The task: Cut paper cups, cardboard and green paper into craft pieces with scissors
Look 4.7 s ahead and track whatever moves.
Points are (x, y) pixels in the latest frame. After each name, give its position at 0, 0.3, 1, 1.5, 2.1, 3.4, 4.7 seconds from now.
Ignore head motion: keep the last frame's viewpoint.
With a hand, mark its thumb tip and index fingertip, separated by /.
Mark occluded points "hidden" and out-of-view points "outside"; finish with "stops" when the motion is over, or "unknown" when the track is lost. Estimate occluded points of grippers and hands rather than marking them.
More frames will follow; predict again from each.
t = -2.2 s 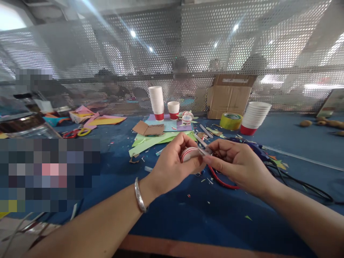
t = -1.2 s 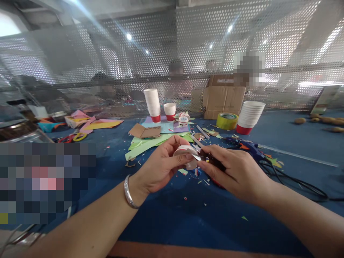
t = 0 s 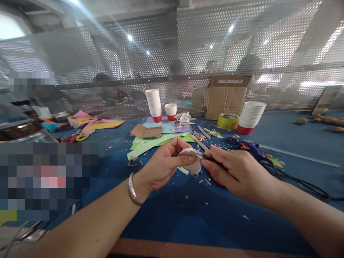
white paper cup bottom with red trim: (189, 161) (189, 161) (189, 163) (188, 166) (188, 167) (185, 201) (185, 201)
dark-handled snips: (211, 160) (211, 161) (211, 162) (210, 162) (210, 163) (208, 166) (215, 189)
left hand: (199, 158)/(188, 151) (199, 159)/(188, 152) (198, 161)/(186, 154) (199, 162)/(187, 156) (198, 165)/(188, 159) (182, 171)/(178, 171) (197, 173)/(198, 172)
right hand: (204, 163)/(209, 170) (203, 163)/(209, 169) (203, 166)/(210, 170) (203, 165)/(209, 170) (203, 166)/(209, 173) (202, 171)/(214, 173) (214, 155)/(208, 158)

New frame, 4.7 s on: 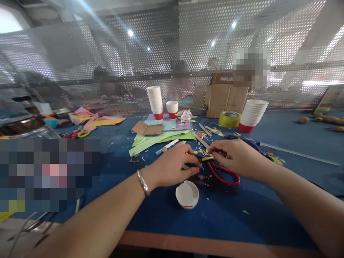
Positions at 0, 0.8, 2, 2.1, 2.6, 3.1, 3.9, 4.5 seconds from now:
white paper cup bottom with red trim: (187, 195) (187, 195) (187, 195) (187, 195) (187, 195) (196, 178) (193, 158) (185, 163)
red-handled scissors: (220, 171) (220, 167) (218, 163) (218, 163) (216, 164) stops
left hand: (198, 170)/(199, 168) (184, 149)/(185, 151) (168, 151)/(166, 152) (168, 153)/(166, 154) (174, 145)/(174, 147) (198, 162)/(196, 165) (193, 156)/(194, 151) (188, 156)/(188, 154)
right hand: (215, 152)/(209, 155) (216, 153)/(213, 155) (214, 153)/(214, 156) (214, 154)/(213, 156) (195, 187)/(200, 191) (202, 167)/(204, 172) (204, 157)/(205, 162) (209, 148)/(210, 154)

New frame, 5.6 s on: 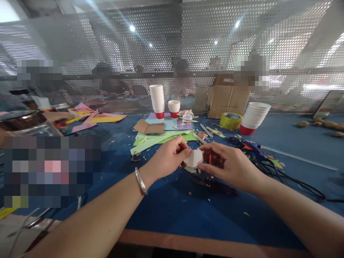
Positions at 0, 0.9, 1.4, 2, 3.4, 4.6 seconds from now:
white paper cup bottom with red trim: (193, 158) (193, 157) (189, 156) (191, 152) (197, 152) (195, 152)
white paper cup bottom with red trim: hidden (196, 156) (202, 155) (199, 154) (206, 153) (203, 153)
left hand: (194, 150)/(187, 153) (211, 162)/(203, 153) (209, 158)/(201, 156) (202, 153)/(204, 144) (206, 165)/(211, 137) (200, 157)/(206, 136)
right hand: (199, 167)/(197, 153) (204, 156)/(203, 160) (210, 152)/(212, 156) (203, 160)/(207, 162) (206, 161)/(203, 144) (203, 166)/(204, 145)

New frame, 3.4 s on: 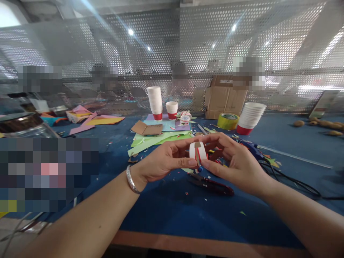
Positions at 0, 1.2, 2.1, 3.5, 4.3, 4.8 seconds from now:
white paper cup bottom with red trim: (193, 152) (191, 152) (191, 152) (190, 158) stops
white paper cup bottom with red trim: (202, 152) (199, 152) (200, 152) (195, 157) stops
left hand: (201, 164)/(207, 137) (196, 157)/(202, 136) (206, 164)/(202, 133) (198, 141)/(199, 161) (201, 143)/(201, 165) (200, 142)/(203, 158)
right hand: (201, 161)/(199, 143) (199, 165)/(200, 145) (202, 163)/(198, 145) (201, 162)/(201, 166) (203, 168)/(204, 172) (202, 166)/(203, 170)

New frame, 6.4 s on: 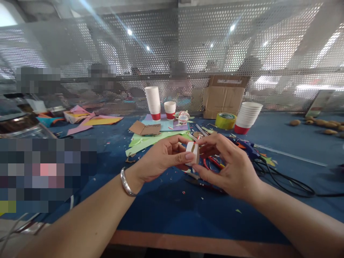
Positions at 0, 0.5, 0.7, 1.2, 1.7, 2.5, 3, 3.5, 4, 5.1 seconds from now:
white paper cup bottom with red trim: (196, 153) (194, 155) (195, 156) (194, 156) (194, 153) (190, 149) (194, 153) stops
left hand: (197, 156)/(196, 146) (196, 154)/(192, 152) (197, 163)/(193, 153) (197, 167)/(191, 151) (199, 168)/(187, 148) (199, 162)/(186, 131) (203, 167)/(190, 127) (206, 171)/(194, 137) (199, 167)/(199, 139) (190, 157)/(202, 142)
right hand: (196, 165)/(196, 145) (194, 168)/(195, 148) (195, 167)/(194, 148) (195, 168)/(193, 148) (196, 165)/(192, 145) (199, 152)/(200, 141) (199, 152)/(196, 144) (198, 153)/(195, 148) (193, 167)/(190, 148) (195, 166)/(190, 141)

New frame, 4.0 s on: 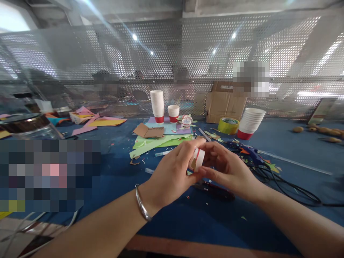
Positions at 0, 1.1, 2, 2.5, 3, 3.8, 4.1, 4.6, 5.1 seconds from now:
white paper cup bottom with red trim: (193, 159) (193, 158) (195, 152) (191, 150) (192, 151) (194, 153) stops
white paper cup bottom with red trim: (199, 159) (200, 158) (203, 155) (206, 153) (210, 152) (208, 153) (208, 153) (206, 152) (203, 155)
left hand: (205, 171)/(206, 143) (197, 161)/(208, 147) (200, 163)/(204, 143) (195, 152)/(201, 138) (192, 143)/(203, 142) (197, 149)/(199, 145) (199, 155)/(200, 144) (202, 159)/(199, 145) (203, 161)/(202, 147)
right hand: (200, 171)/(196, 152) (201, 171)/(196, 145) (205, 169)/(200, 145) (206, 167)/(204, 143) (213, 159)/(206, 142) (213, 160)/(204, 143) (211, 160)/(205, 143) (206, 166)/(202, 145) (205, 169)/(202, 148)

